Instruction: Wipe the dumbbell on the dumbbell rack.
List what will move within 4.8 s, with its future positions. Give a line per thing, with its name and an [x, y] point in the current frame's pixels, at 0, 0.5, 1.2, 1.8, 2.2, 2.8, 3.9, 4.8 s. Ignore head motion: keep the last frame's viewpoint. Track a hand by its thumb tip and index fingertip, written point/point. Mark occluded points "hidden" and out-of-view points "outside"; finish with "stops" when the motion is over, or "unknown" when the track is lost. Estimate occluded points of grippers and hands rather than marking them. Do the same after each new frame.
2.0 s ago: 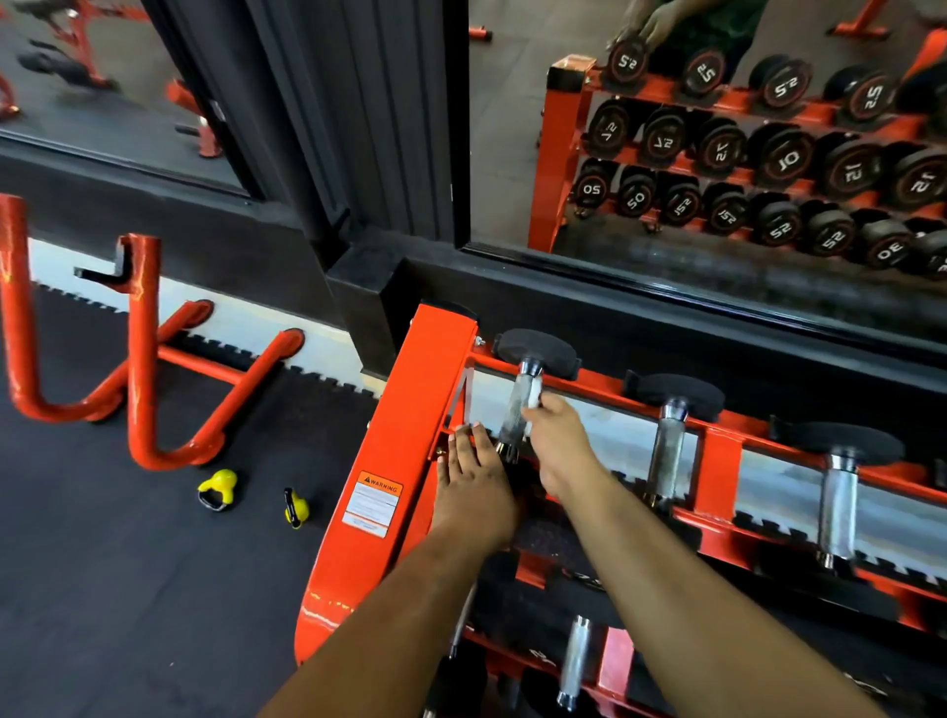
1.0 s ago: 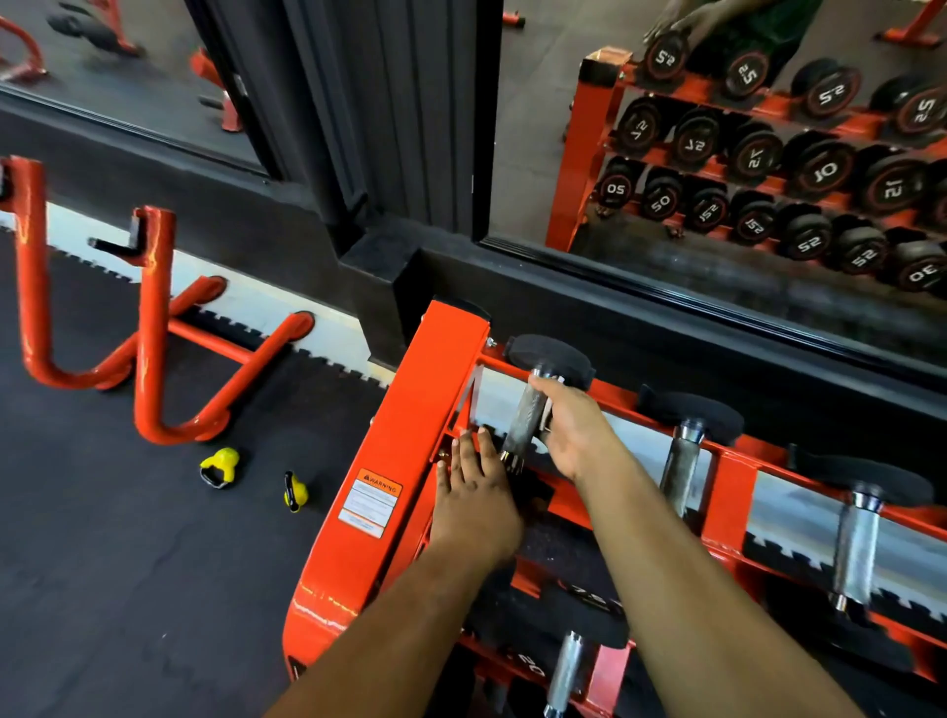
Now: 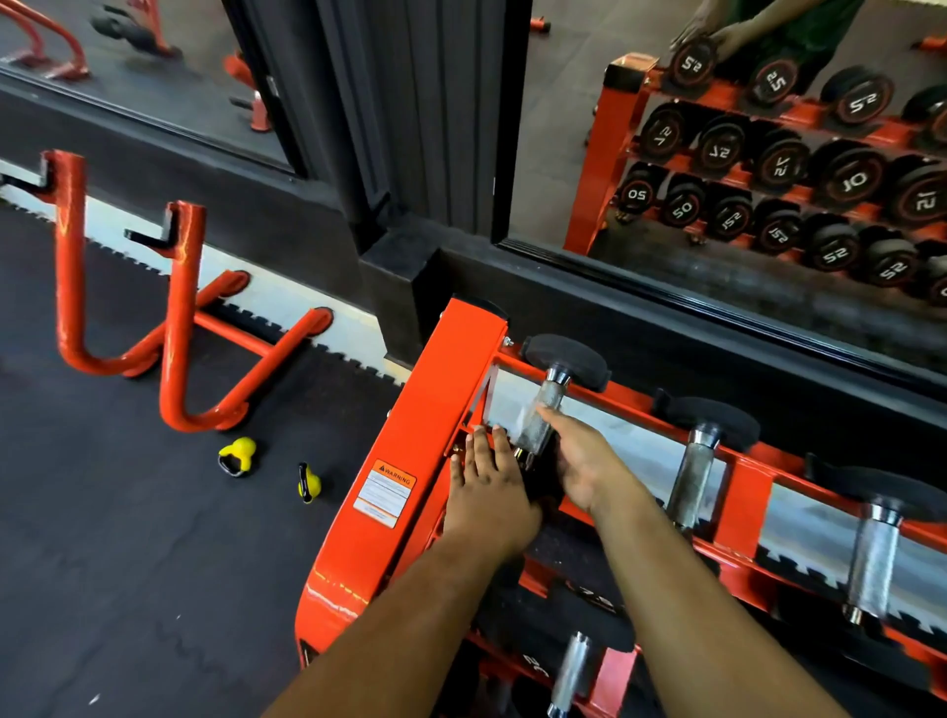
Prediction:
white cleaning wipe: [557, 428] [560, 436] [565, 408] [531, 426] [525, 438] [554, 428] [603, 445] [690, 471]
left hand: [542, 487]/[491, 422] [548, 486]/[490, 420] [530, 491]/[489, 421] [542, 487]/[492, 419] [532, 495]/[490, 420] [538, 489]/[490, 420] [556, 491]/[490, 422] [731, 572]/[638, 490]
right hand: [530, 407]/[521, 418] [553, 437]/[546, 434] [550, 405]/[544, 410] [553, 476]/[511, 440] [561, 471]/[521, 426] [542, 411]/[536, 405] [595, 453]/[602, 431] [719, 517]/[667, 481]

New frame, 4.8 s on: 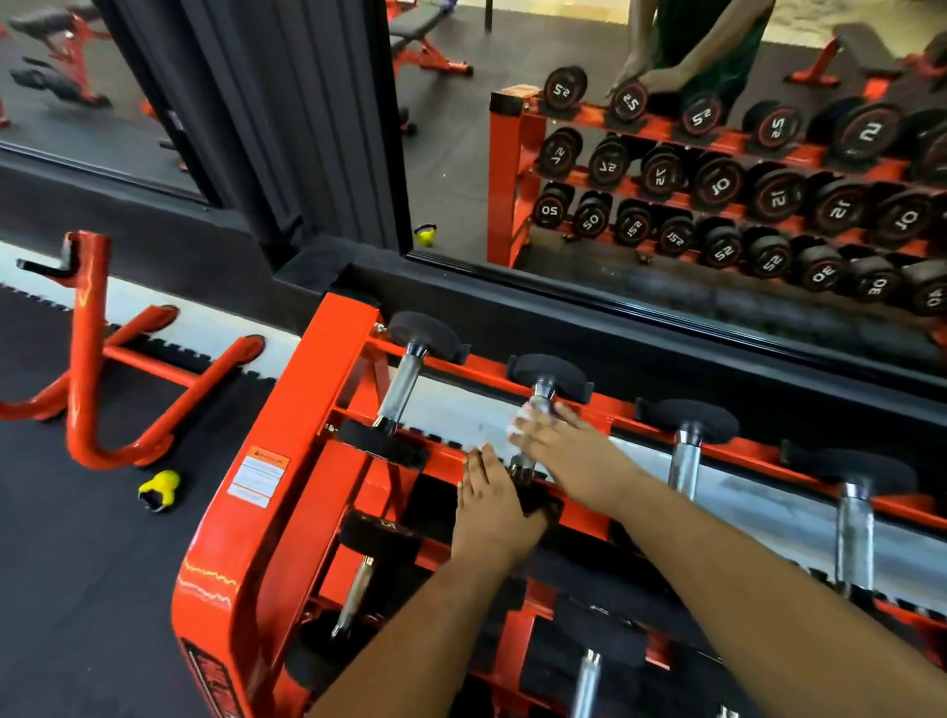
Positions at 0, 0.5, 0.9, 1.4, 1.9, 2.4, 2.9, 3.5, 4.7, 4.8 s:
white cleaning wipe: [527, 419] [517, 448] [526, 411] [545, 405] [537, 439] [548, 407] [520, 416] [510, 444] [528, 417] [516, 451]
right hand: [553, 456]/[508, 430] [556, 473]/[515, 455] [566, 446]/[526, 410] [550, 425]/[536, 415] [535, 443]/[521, 453] [537, 392]/[532, 399] [516, 396]/[511, 405] [508, 432]/[505, 441] [557, 458]/[518, 431] [549, 482]/[506, 463]

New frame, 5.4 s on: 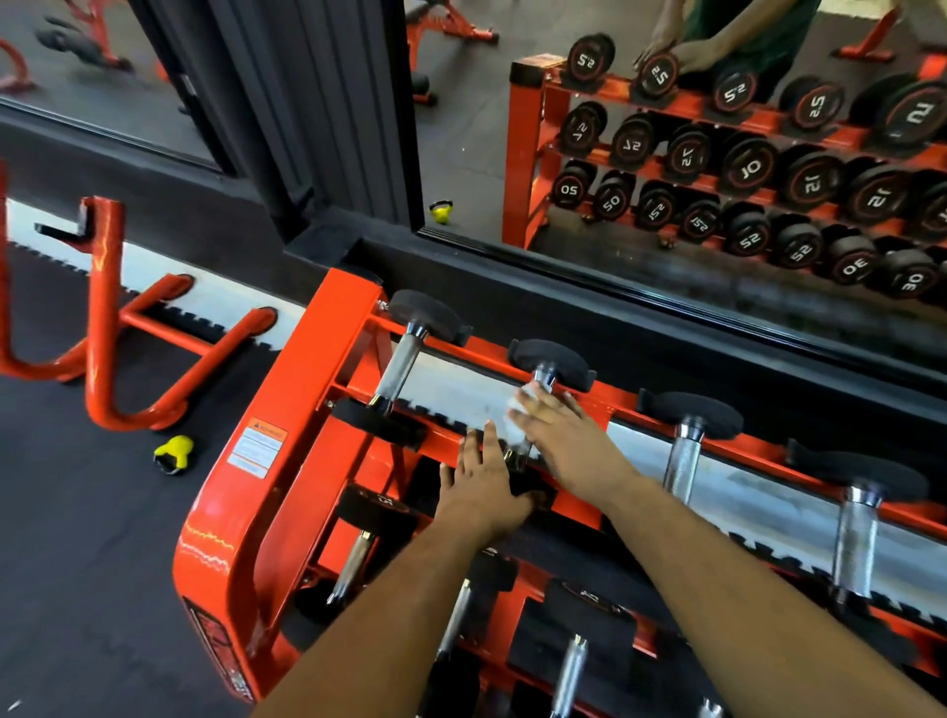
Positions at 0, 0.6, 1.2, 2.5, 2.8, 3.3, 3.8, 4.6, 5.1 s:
white cleaning wipe: [522, 409] [530, 406] [554, 410] [520, 439] [566, 466] [687, 495] [666, 492] [685, 480] [700, 458]
left hand: [536, 489]/[485, 416] [539, 491]/[484, 417] [539, 489]/[485, 417] [537, 491]/[483, 418] [541, 486]/[477, 418] [693, 555]/[608, 479] [711, 556]/[630, 485] stops
right hand: [542, 437]/[506, 404] [553, 435]/[528, 396] [523, 420]/[519, 413] [541, 456]/[510, 439] [596, 473]/[552, 447] [717, 514]/[671, 477] [701, 539]/[652, 501] [705, 510]/[686, 465] [703, 470]/[682, 464]

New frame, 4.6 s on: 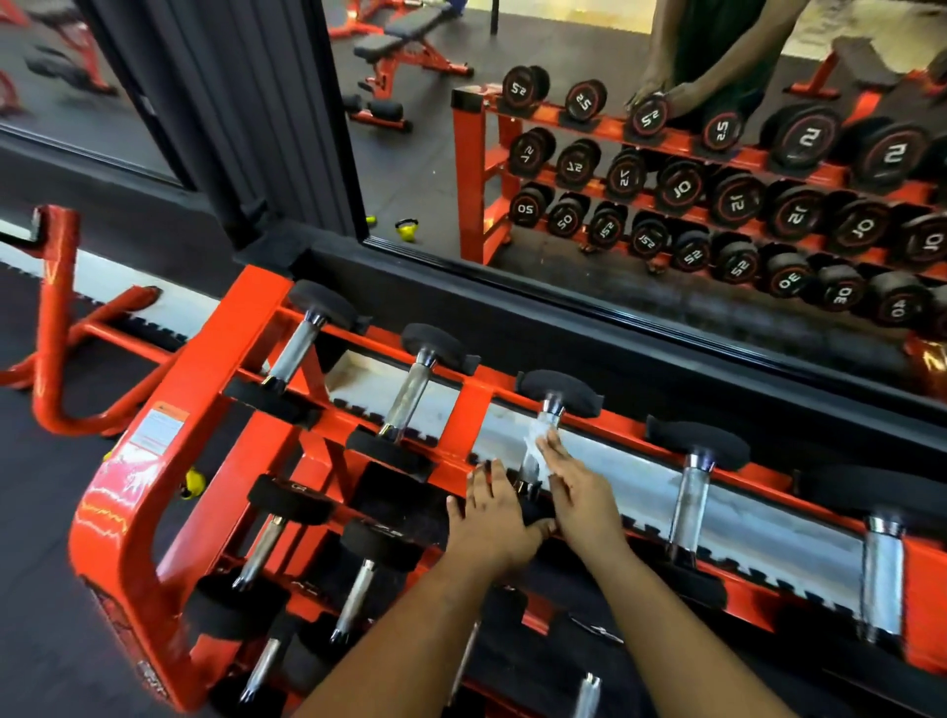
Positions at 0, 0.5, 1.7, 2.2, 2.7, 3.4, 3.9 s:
white cleaning wipe: [540, 449] [556, 429] [532, 424] [534, 431] [530, 440] [525, 453] [524, 471]
right hand: [557, 475]/[541, 435] [558, 439]/[541, 434] [533, 399]/[529, 411] [538, 414]/[531, 422] [517, 439]/[520, 447] [547, 491]/[518, 463] [560, 487]/[519, 473]

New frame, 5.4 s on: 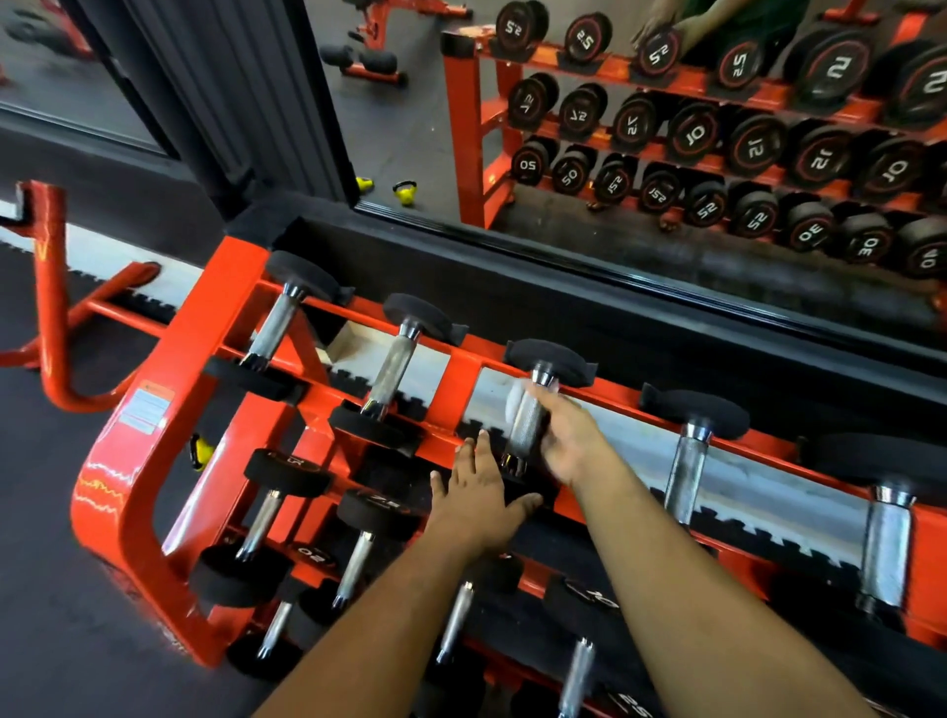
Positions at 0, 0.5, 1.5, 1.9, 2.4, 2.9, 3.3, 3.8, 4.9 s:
white cleaning wipe: [518, 403] [540, 384] [504, 441] [575, 423] [554, 411] [517, 411] [537, 435] [511, 429] [685, 480]
left hand: [536, 488]/[476, 427] [538, 487]/[476, 427] [541, 488]/[478, 426] [545, 489]/[480, 425] [542, 488]/[476, 424] [540, 487]/[475, 424] [541, 489]/[475, 425] [545, 492]/[477, 429] [722, 567]/[626, 488]
right hand: [519, 384]/[514, 392] [556, 414]/[542, 379] [540, 474]/[504, 458] [595, 438]/[575, 410] [548, 422]/[532, 415] [519, 392]/[509, 404] [528, 442]/[509, 432] [535, 463]/[504, 437] [725, 518]/[671, 480]

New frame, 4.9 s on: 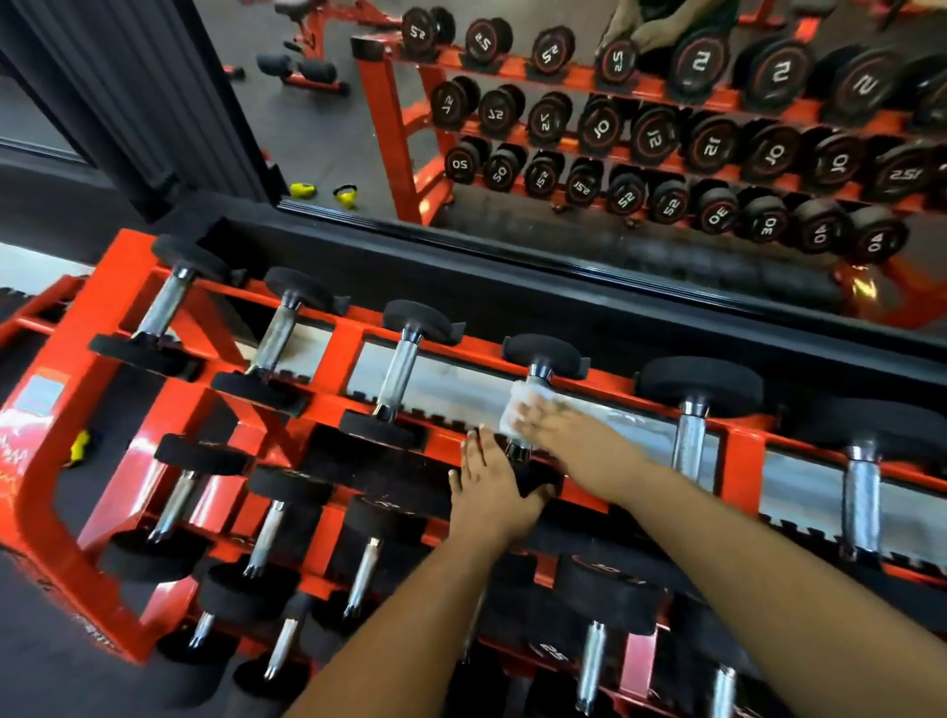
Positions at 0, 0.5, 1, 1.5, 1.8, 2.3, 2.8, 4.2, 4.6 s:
white cleaning wipe: [524, 410] [515, 429] [544, 413] [554, 382] [535, 400] [529, 393] [537, 405] [524, 387] [518, 405]
right hand: [558, 440]/[511, 411] [557, 441]/[511, 420] [572, 426]/[548, 395] [547, 397]/[530, 387] [524, 390]/[518, 393] [521, 377]/[521, 381] [516, 372]/[517, 382] [533, 365]/[519, 378] [512, 400]/[513, 403]

